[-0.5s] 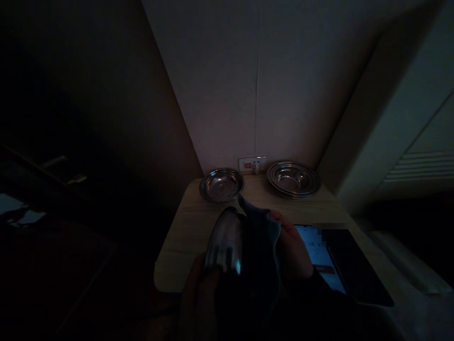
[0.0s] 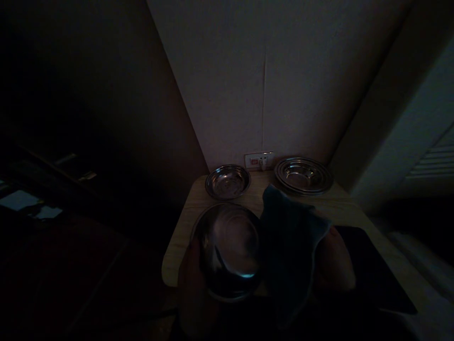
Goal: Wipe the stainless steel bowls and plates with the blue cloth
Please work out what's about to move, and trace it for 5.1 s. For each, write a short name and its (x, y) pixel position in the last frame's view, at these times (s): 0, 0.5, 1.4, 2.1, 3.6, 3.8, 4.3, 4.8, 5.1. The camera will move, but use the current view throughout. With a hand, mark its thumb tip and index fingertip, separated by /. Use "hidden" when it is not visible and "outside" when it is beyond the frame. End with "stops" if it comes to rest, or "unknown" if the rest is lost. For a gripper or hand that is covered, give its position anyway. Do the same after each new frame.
blue cloth: (289, 248) (253, 239) (249, 236) (258, 228) (252, 216) (258, 216) (257, 226) (260, 228) (258, 219)
right hand: (307, 214)/(296, 211) (248, 266)/(235, 254) (237, 262)/(227, 253) (259, 261)/(250, 243) (242, 240)/(234, 232) (252, 229)/(244, 221) (249, 250)/(240, 241) (245, 244)/(237, 236) (243, 243)/(233, 232)

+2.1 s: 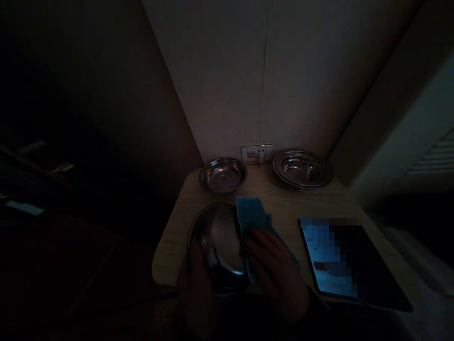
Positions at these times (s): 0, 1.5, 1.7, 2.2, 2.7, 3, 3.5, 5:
deep stainless steel bowl: (220, 246) (218, 240) (222, 249) (213, 241) (213, 243) (213, 239) (221, 238) (244, 248)
blue cloth: (254, 225) (248, 212) (253, 212) (253, 223) (255, 225) (254, 217) (257, 224) (271, 236)
left hand: (199, 248)/(204, 242) (203, 252)/(204, 243) (200, 248)/(202, 240) (200, 251)/(197, 243) (201, 253)/(198, 243) (200, 252)/(203, 244) (210, 255)/(209, 249) (258, 273)/(249, 268)
right hand: (254, 260)/(244, 242) (236, 239)/(228, 229) (247, 226)/(239, 218) (243, 249)/(234, 239) (239, 243)/(230, 234) (237, 243)/(226, 230) (247, 241)/(235, 228) (269, 242)/(252, 233)

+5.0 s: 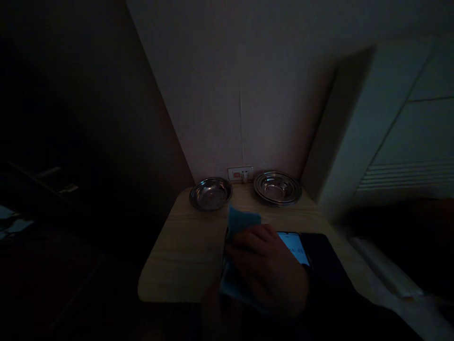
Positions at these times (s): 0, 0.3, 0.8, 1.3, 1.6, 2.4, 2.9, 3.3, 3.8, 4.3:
deep stainless steel bowl: (225, 254) (224, 256) (226, 249) (218, 250) (212, 251) (211, 242) (209, 241) (212, 240) (221, 239) (221, 232)
blue cloth: (240, 237) (240, 237) (254, 246) (238, 242) (236, 243) (239, 213) (230, 231) (229, 220) (230, 212) (226, 222)
left hand: (234, 274)/(229, 273) (231, 274)/(231, 273) (214, 288)/(213, 280) unknown
right hand: (237, 242)/(226, 235) (235, 256)/(224, 247) (255, 212)/(247, 214) (240, 255)/(234, 243) (239, 262)/(231, 248) (237, 226)/(230, 216) (236, 238)/(230, 230) (225, 247)/(218, 233) (229, 242)/(219, 227) (230, 248)/(219, 229)

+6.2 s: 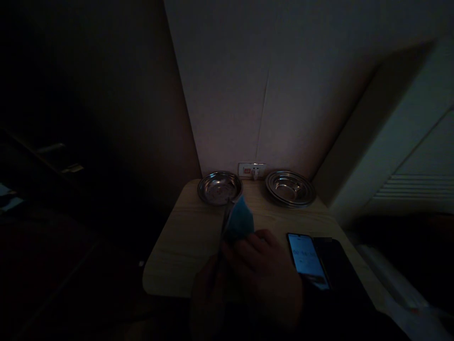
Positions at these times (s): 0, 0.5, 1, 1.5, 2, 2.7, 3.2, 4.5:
deep stainless steel bowl: (225, 232) (227, 232) (232, 239) (225, 241) (223, 237) (230, 237) (230, 237) (226, 241)
blue cloth: (240, 222) (241, 220) (253, 260) (246, 245) (236, 222) (246, 250) (244, 233) (239, 216)
left hand: (225, 255)/(228, 254) (225, 267)/(226, 262) (223, 267)/(221, 261) (212, 281)/(213, 270) (219, 254)/(220, 251) (225, 251)/(230, 261) (226, 257)/(234, 269) (224, 258)/(229, 272)
right hand: (231, 248)/(224, 234) (233, 247)/(224, 230) (243, 219)/(229, 214) (250, 230)/(236, 218) (235, 248)/(226, 235) (238, 248)/(230, 233) (241, 248)/(229, 234) (235, 243)/(221, 230)

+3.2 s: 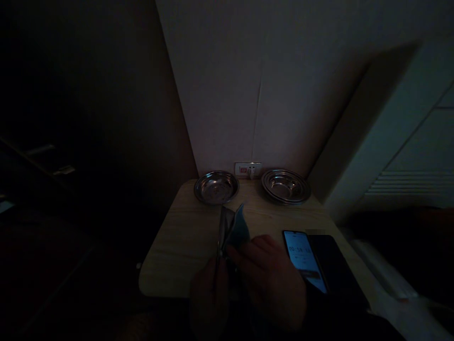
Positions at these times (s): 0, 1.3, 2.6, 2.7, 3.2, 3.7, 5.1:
deep stainless steel bowl: (225, 237) (221, 241) (213, 235) (212, 234) (208, 235) (211, 237) (229, 238)
blue cloth: (238, 232) (233, 216) (234, 238) (233, 236) (235, 249) (231, 226) (246, 243)
left hand: (220, 256)/(229, 268) (218, 257)/(224, 271) (203, 237)/(208, 244) (203, 235)/(209, 244) (198, 241)/(204, 245) (205, 246)/(210, 251) (225, 252)/(231, 259)
right hand: (235, 247)/(224, 234) (229, 242)/(216, 230) (236, 267)/(223, 248) (233, 262)/(219, 244) (229, 234)/(215, 223) (229, 239)/(215, 226) (240, 248)/(228, 234)

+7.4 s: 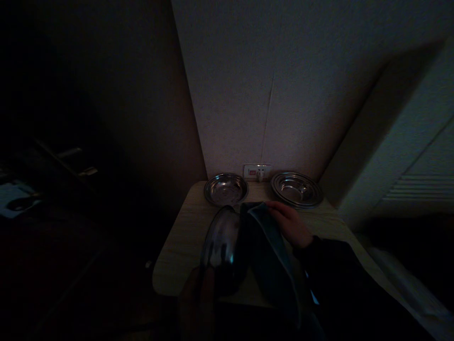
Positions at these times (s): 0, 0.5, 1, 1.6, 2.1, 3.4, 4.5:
deep stainless steel bowl: (224, 249) (218, 256) (212, 262) (215, 264) (223, 263) (219, 249) (227, 250)
blue cloth: (270, 256) (270, 260) (278, 238) (241, 233) (272, 230) (240, 230) (257, 237)
right hand: (266, 208)/(255, 208) (274, 213)/(269, 211) (291, 192)/(284, 196) (254, 240)/(247, 228) (276, 221)/(275, 216) (245, 263)/(230, 250) (266, 263)/(252, 250)

